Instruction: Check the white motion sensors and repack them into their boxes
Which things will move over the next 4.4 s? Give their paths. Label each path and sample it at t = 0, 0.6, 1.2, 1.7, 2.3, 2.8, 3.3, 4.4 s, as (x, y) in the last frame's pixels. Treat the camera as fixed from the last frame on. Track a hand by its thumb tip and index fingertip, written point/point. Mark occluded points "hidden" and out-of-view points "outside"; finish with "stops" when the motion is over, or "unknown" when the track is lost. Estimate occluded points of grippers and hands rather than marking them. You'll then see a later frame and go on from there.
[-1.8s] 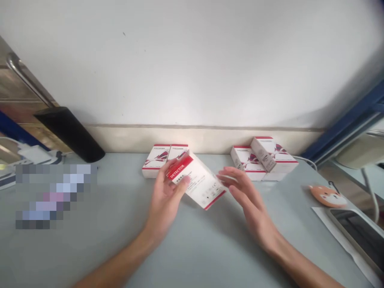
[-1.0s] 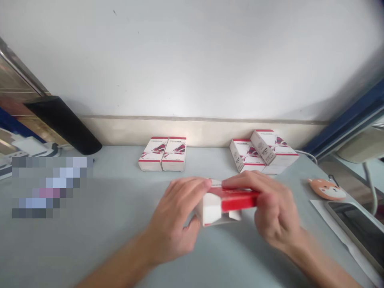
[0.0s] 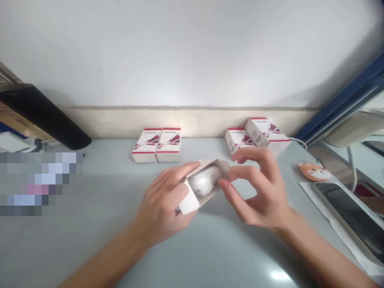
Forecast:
red and white cardboard box: (195, 189) (194, 183) (189, 174) (213, 171) (208, 159) (208, 151) stops
white motion sensor: (205, 182) (201, 176) (215, 164) (244, 153) (266, 145) (260, 152) (188, 167) (189, 189)
clear plastic bag: (205, 182) (201, 176) (220, 163) (247, 152) (269, 145) (262, 152) (187, 166) (183, 160)
left hand: (197, 193)/(197, 190) (195, 186)/(203, 186) (192, 180)/(203, 170) (211, 178)/(220, 153) (215, 143)/(213, 135) (247, 179)/(248, 147) (162, 148)/(181, 143) (172, 135)/(181, 145)
right hand: (226, 181)/(226, 180) (219, 173)/(210, 166) (242, 156)/(238, 154) unknown

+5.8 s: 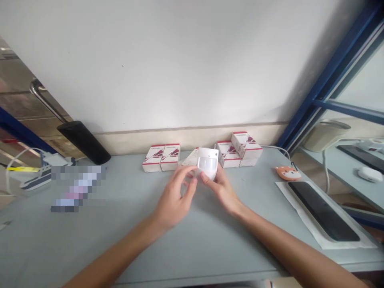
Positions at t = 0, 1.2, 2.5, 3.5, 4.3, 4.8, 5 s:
white motion sensor: (208, 164) (192, 186) (187, 196) (186, 197) (185, 195) (186, 196) (184, 192)
left hand: (194, 181)/(198, 170) (197, 186)/(198, 172) (182, 185)/(196, 199) (180, 188)/(198, 184) (178, 185)/(195, 186) (179, 188)/(196, 184) (177, 183)/(193, 183)
right hand: (202, 172)/(201, 162) (206, 175)/(197, 173) (247, 138)/(244, 147) (244, 139)/(250, 155) (243, 140)/(242, 143) (241, 142)/(247, 152) (216, 159)/(222, 168)

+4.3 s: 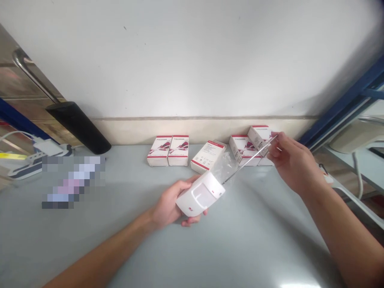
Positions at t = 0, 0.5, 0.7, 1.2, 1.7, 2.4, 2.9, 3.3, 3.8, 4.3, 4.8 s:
white motion sensor: (200, 195) (201, 197) (199, 192) (203, 201) (177, 164) (202, 190) (200, 194) (197, 183) (208, 178) (208, 181) (208, 182)
clear plastic bag: (224, 165) (224, 165) (224, 165) (224, 165) (220, 173) (224, 162) (224, 155) (213, 160) (215, 160) (205, 170) (208, 178)
left hand: (192, 183)/(211, 185) (194, 187)/(213, 183) (191, 181)/(208, 181) (194, 189)/(214, 186) (170, 161)/(188, 160) (197, 184)/(208, 174) (201, 183)/(210, 177) (194, 173)/(200, 179) (203, 186)/(204, 177) (205, 189)/(204, 171) (209, 194)/(208, 179)
right hand: (277, 132)/(273, 137) (275, 134)/(280, 147) (241, 155)/(247, 166) (227, 185)/(241, 193) (215, 193)/(218, 180) (229, 170)/(232, 174) (221, 185)/(219, 185) (214, 198)/(210, 198) (214, 184)/(211, 176) (214, 198)/(215, 187) (210, 202)/(210, 187)

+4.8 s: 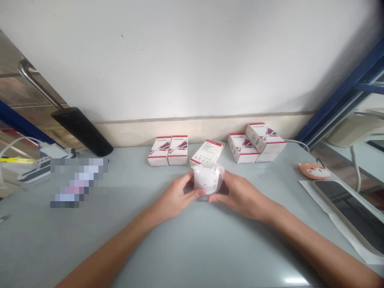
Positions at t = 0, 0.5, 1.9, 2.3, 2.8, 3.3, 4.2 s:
white motion sensor: (206, 179) (201, 175) (202, 172) (202, 177) (201, 174) (199, 174) (249, 135)
clear plastic bag: (206, 176) (200, 173) (203, 172) (202, 177) (202, 174) (200, 174) (250, 135)
left hand: (207, 190)/(206, 177) (200, 178)/(200, 172) (201, 185)/(189, 152) (201, 182)/(196, 170) (185, 171)/(205, 166) (183, 161)/(196, 170) (223, 152)/(214, 144)
right hand: (209, 198)/(208, 184) (212, 195)/(215, 196) (221, 172)/(226, 175) (225, 170)/(225, 174) (222, 166)/(222, 173) (219, 177)/(223, 176) (241, 151)/(264, 124)

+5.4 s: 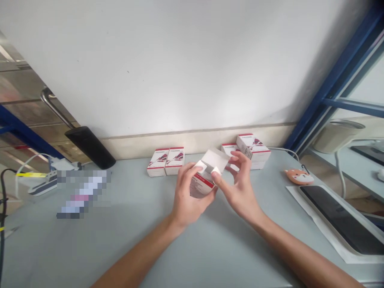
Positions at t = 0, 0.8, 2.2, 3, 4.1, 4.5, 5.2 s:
red and white cardboard box: (203, 181) (205, 181) (156, 152) stops
red and white cardboard box: (253, 148) (253, 148) (250, 145) (196, 176) (205, 175) (203, 180) (196, 183)
left hand: (213, 186)/(202, 169) (214, 189)/(201, 167) (156, 160)/(149, 153) (204, 180)/(182, 153) (199, 190)/(206, 178) (195, 188)/(208, 170) (183, 189)/(197, 172)
right hand: (215, 173)/(230, 153) (215, 182)/(213, 180) (244, 153)/(254, 140) (207, 182)/(203, 170) (226, 179)/(221, 183) (211, 183)/(209, 181) (219, 174)/(215, 166)

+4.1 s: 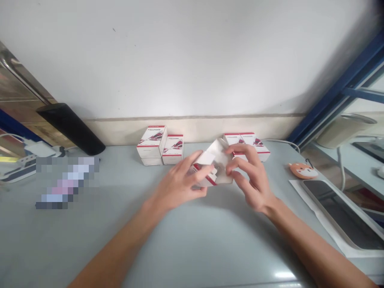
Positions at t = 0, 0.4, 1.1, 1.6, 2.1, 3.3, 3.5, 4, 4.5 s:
red and white cardboard box: (207, 166) (204, 171) (196, 173) (192, 175) (192, 172) (192, 168) (203, 146) (198, 149) (198, 149)
white motion sensor: hidden hidden hidden hidden hidden (244, 150) (256, 142) (250, 145) (215, 167)
clear plastic bag: hidden hidden hidden hidden hidden (247, 148) (259, 141) (254, 144) (219, 163)
small white mounting bracket: hidden hidden (215, 167) (206, 177) (216, 167) (216, 169) (216, 169) (216, 169) hidden
left hand: (200, 182)/(209, 169) (195, 180)/(212, 161) (182, 180)/(199, 163) (182, 179)/(196, 162) (181, 176)/(192, 158) (191, 183)/(188, 150) (205, 159)/(203, 129) (225, 155)/(223, 140) (207, 181)/(209, 164)
right hand: (233, 171)/(227, 176) (214, 175)/(212, 173) (223, 165)/(218, 156) (207, 187)/(206, 184) (222, 167)/(220, 165) (266, 139)/(265, 141) (279, 137)/(282, 137) (275, 135)/(274, 138) (226, 158)/(227, 150)

